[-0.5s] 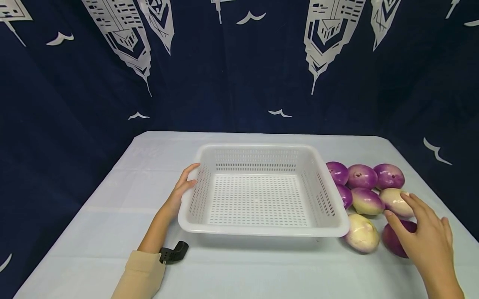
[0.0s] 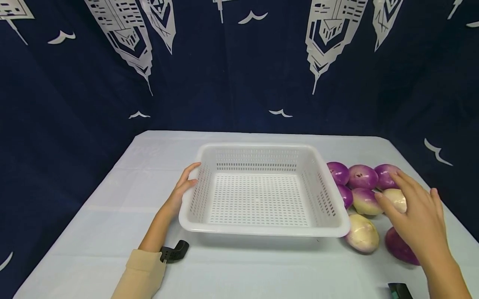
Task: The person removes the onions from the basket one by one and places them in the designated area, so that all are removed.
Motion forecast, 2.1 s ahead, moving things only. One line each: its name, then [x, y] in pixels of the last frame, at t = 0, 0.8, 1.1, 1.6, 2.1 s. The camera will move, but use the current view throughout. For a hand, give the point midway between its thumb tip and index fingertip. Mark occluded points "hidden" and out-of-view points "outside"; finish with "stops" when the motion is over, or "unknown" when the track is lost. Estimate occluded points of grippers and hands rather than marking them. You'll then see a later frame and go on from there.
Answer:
right hand: [390, 182] [366, 153] [356, 149] [346, 153] [350, 157]

